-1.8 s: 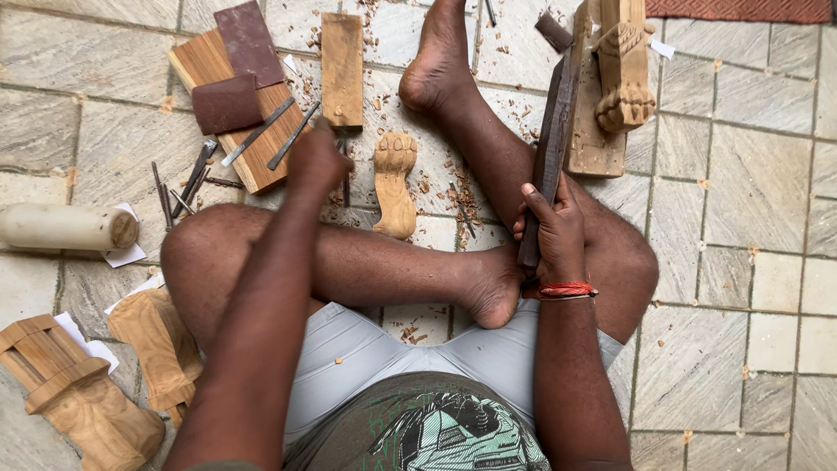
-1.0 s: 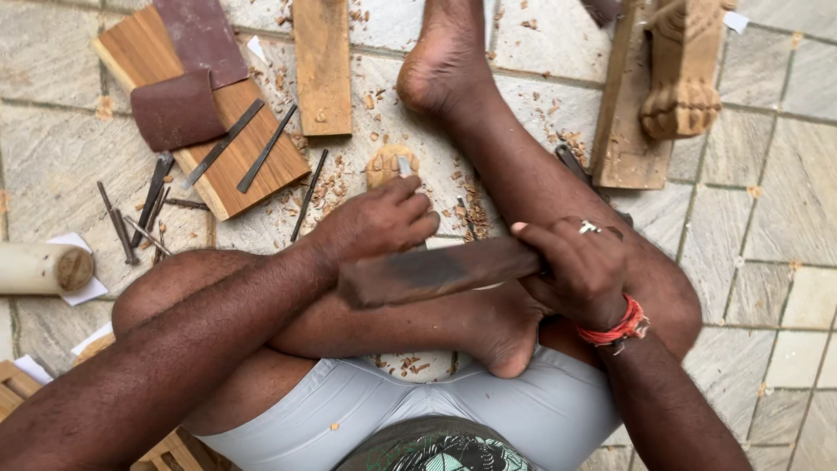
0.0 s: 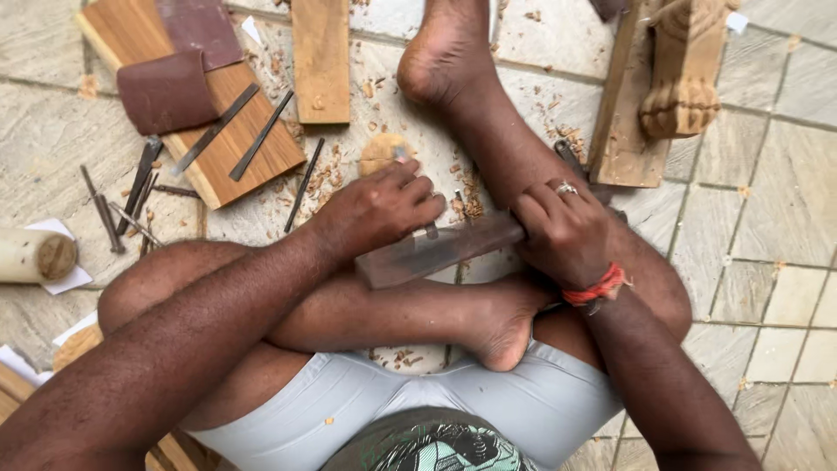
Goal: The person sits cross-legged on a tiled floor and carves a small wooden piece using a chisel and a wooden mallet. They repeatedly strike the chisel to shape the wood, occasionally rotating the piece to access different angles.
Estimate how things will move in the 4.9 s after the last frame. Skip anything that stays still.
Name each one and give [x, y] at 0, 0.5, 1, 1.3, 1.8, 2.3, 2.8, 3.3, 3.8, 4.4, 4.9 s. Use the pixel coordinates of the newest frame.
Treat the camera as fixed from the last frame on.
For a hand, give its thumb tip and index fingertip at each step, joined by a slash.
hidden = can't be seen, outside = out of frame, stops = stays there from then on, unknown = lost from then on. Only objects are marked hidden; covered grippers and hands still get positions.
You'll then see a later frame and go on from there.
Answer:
dark wooden mallet: [471, 241] [485, 278] [471, 278] [463, 276] [445, 256] [443, 290] [444, 280] [449, 266] [450, 260] [457, 293] [468, 247]
flat steel chisel: [415, 191] [412, 186] [399, 187] [399, 191] [407, 179] [401, 188] [393, 186] [406, 180] [410, 176] [422, 194] [423, 176]
left hand: [420, 206]/[428, 200] [416, 201]/[420, 199] [393, 211]/[407, 209] [393, 217]/[402, 218] [395, 223]/[402, 213] [397, 219]/[399, 209] [384, 220]/[395, 216] [393, 229]/[411, 204] [407, 222]/[411, 209] [431, 220]/[425, 206] [435, 230]/[431, 202]
right hand: [518, 224]/[526, 218] [509, 210]/[523, 215] [503, 214]/[520, 225] [493, 217]/[511, 220] [499, 242]/[499, 238] [486, 246]/[495, 250] [475, 243]/[499, 250] [505, 266]/[503, 242] [507, 260]/[505, 249] [488, 246]/[513, 252] [522, 235]/[526, 230]

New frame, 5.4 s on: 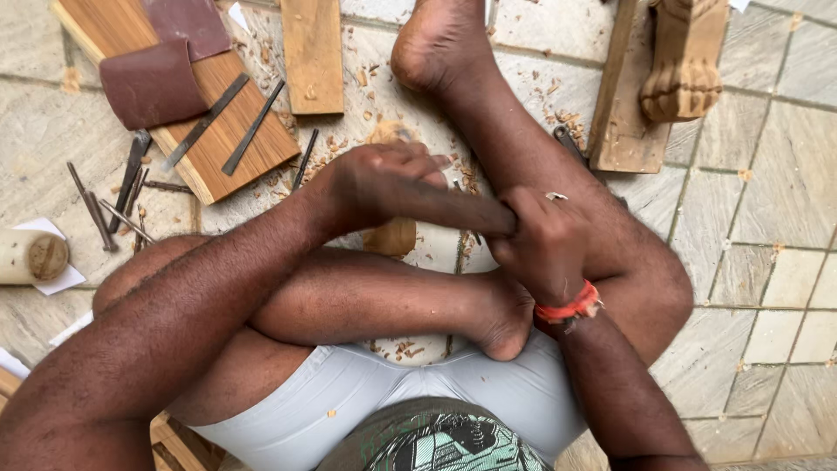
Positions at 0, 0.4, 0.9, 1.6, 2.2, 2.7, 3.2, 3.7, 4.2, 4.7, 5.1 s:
dark wooden mallet: [458, 209] [687, 104] [697, 155] [675, 117] [668, 102] [673, 100] [663, 97] [663, 98] [667, 100] [661, 102] [507, 207]
small carved wooden paw piece: [390, 222] [390, 222] [460, 221] [440, 207] [424, 168] [420, 191] stops
flat steel chisel: [408, 147] [337, 98] [400, 192] [376, 152] [402, 180] [347, 100] [346, 98] [392, 128] stops
dark flat steel chisel: [207, 122] [207, 122] [207, 122] [207, 122] [207, 122] [207, 122] [207, 122] [207, 122] [235, 79] [350, 130] [417, 178]
left hand: [423, 180]/[432, 164] [355, 115]/[353, 103] [453, 245]/[404, 193] [376, 117]/[390, 121] [432, 199]/[393, 194] [363, 102]/[370, 116] [367, 126]/[357, 116] [218, 93]/[216, 103] [220, 106]/[201, 95] [351, 130]/[350, 122] [407, 181]/[420, 158]
right hand: [497, 218]/[505, 204] [580, 192]/[593, 185] [664, 150]/[652, 159] [643, 111]/[630, 125] [622, 114]/[615, 123] [624, 121]/[619, 127] [616, 120]/[612, 128] [618, 118]/[615, 125] [621, 117]/[616, 125] [603, 124]/[603, 137] [527, 250]/[543, 216]

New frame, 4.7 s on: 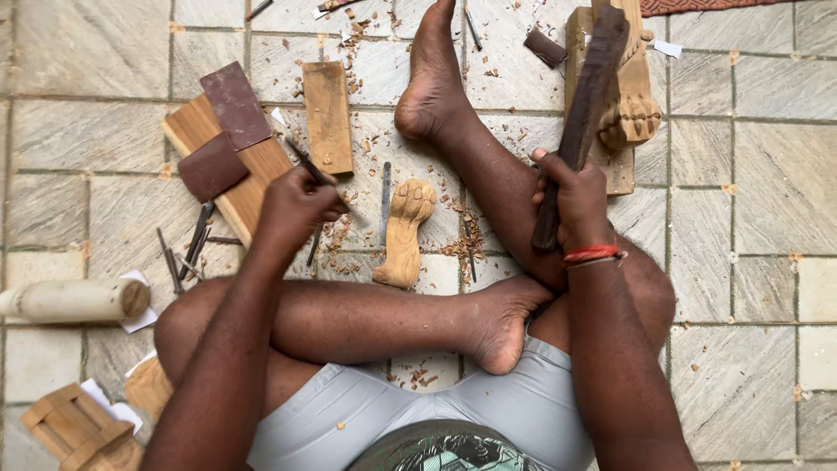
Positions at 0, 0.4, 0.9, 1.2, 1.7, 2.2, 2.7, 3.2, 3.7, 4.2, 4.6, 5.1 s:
dark wooden mallet: [579, 127] [467, 230] [374, 333] [381, 339] [410, 275] [377, 331] [386, 326] [390, 306] [407, 272] [397, 307] [384, 309] [387, 274]
dark flat steel chisel: [320, 177] [363, 182] [358, 187] [358, 188] [359, 169] [358, 180] [359, 187] [367, 177] [368, 173] [348, 172] [347, 174] [361, 173]
left hand: [335, 185]/[336, 181] [386, 221]/[394, 201] [379, 226]/[381, 222] [383, 222]/[386, 216] [392, 200]/[398, 192] [383, 219]/[387, 212] [387, 219]/[391, 210] [389, 207]/[399, 198] [393, 190]/[395, 201] [378, 206]/[383, 203] [376, 211]/[386, 205] [385, 215]/[394, 205]
right hand: [536, 152]/[545, 164] [491, 265]/[497, 231] [435, 300]/[416, 273] [445, 319]/[417, 276] [457, 306]/[451, 263] [437, 342]/[429, 292] [441, 313]/[435, 279] [441, 316]/[440, 284] [442, 308]/[452, 282] [431, 323]/[442, 300] [434, 318]/[430, 286] [423, 313]/[429, 273]

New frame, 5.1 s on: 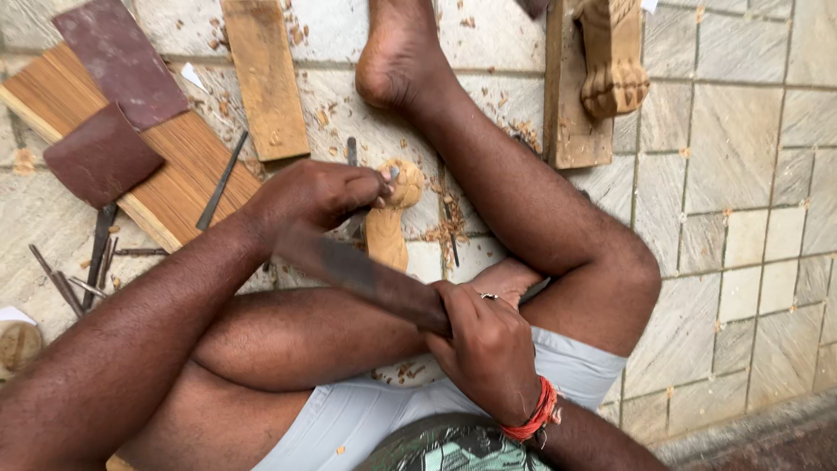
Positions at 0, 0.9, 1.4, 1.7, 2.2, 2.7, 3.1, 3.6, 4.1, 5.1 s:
dark wooden mallet: [386, 287] [434, 329] [436, 327] [427, 303] [431, 315] [422, 307] [419, 310] [415, 274] [412, 268] [537, 158]
dark flat steel chisel: [375, 196] [380, 222] [382, 217] [347, 212] [377, 222] [376, 224] [374, 214] [377, 212] [377, 210] [295, 139]
left hand: [369, 210]/[377, 197] [377, 228]/[377, 223] [375, 219]/[376, 216] [354, 186]/[350, 186] [372, 230]/[383, 219] [367, 234]/[384, 224] [364, 222]/[383, 215] [372, 213]/[391, 205] [363, 210]/[388, 201] [306, 153]/[296, 174]
right hand: [429, 325]/[438, 285] [463, 342]/[479, 291] [473, 272]/[489, 267] [485, 277]/[482, 265] [454, 271]/[471, 265] [460, 270]/[472, 261] [451, 264]/[468, 260] [469, 269]/[468, 252] [463, 276]/[469, 257] [523, 184]/[509, 157]

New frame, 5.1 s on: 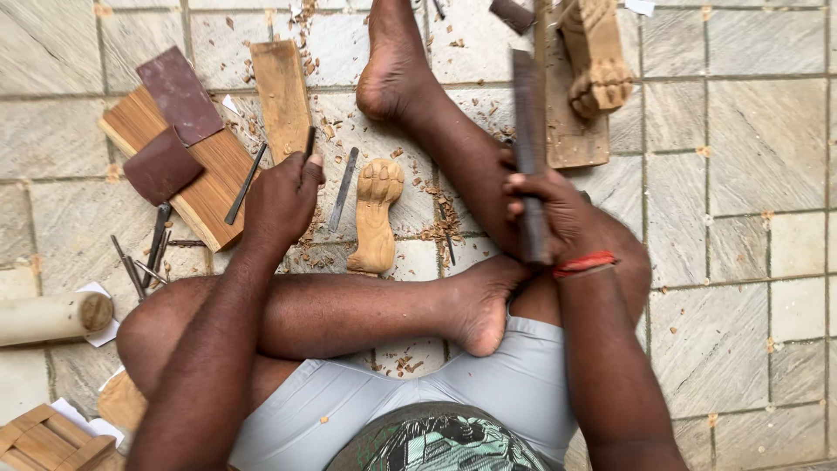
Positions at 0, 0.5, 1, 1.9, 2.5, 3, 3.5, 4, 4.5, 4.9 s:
dark wooden mallet: [530, 157] [509, 159] [496, 152] [482, 145] [639, 176] [615, 172] [612, 177] stops
small carved wooden paw piece: [375, 216] [375, 216] [375, 216] [375, 216] [387, 198] [386, 194] [385, 194] [395, 195] [387, 157] [378, 154]
dark flat steel chisel: [309, 147] [315, 184] [322, 184] [327, 181] [319, 220] stops
left hand: [318, 158]/[313, 179] [320, 192]/[315, 188] [321, 203]/[323, 192] [313, 189]/[307, 179] [416, 215]/[352, 188] [418, 218]/[354, 195] [418, 217]/[353, 197] [415, 235]/[362, 197] [371, 175]/[400, 163] [366, 186]/[393, 167]
right hand: [515, 182]/[506, 159] [502, 177]/[498, 165] [496, 180]/[485, 147] [473, 182]/[486, 124] [622, 200]/[613, 177] [585, 179]/[588, 180] [586, 180]/[589, 179] [577, 180]/[586, 178] [571, 184]/[581, 180] [580, 179]/[583, 178]

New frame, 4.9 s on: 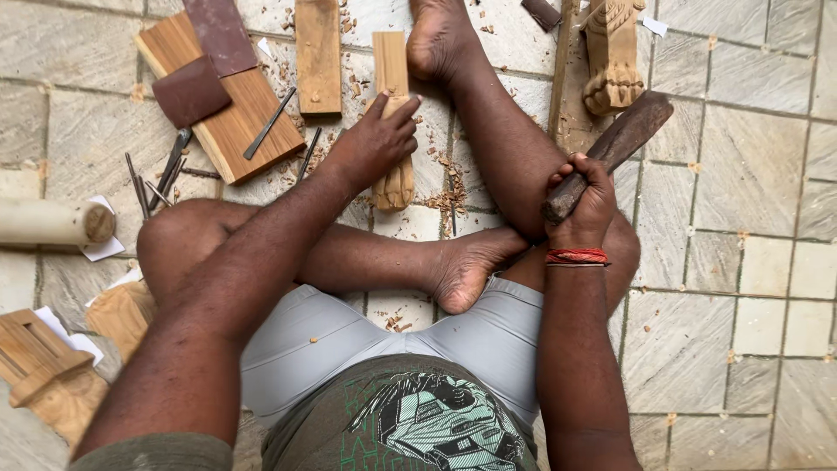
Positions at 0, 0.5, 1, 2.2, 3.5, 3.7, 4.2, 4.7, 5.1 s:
dark wooden mallet: [607, 154] [584, 152] [545, 198] [613, 143] [583, 170] [582, 173] [576, 173] [566, 170] [493, 128]
small carved wooden paw piece: [392, 124] [393, 126] [430, 102] [401, 163] stops
flat steel chisel: [369, 147] [369, 147] [369, 147] [369, 147] [348, 164] [333, 150] [355, 155] [360, 156] [365, 155]
left hand: [378, 155]/[405, 139] [413, 211]/[370, 163] [451, 177]/[431, 132] [338, 195]/[331, 193] [383, 184]/[377, 182] [367, 164]/[361, 157] [382, 172]/[374, 163] [382, 171]/[376, 160] [388, 172]/[379, 164]
right hand: [581, 157]/[583, 157] [533, 175]/[565, 150] [483, 241]/[537, 191] [573, 203]/[602, 159] [552, 188]/[599, 138] [551, 187]/[600, 139] [545, 189]/[595, 138] [535, 179]/[582, 130] [468, 155]/[484, 122]

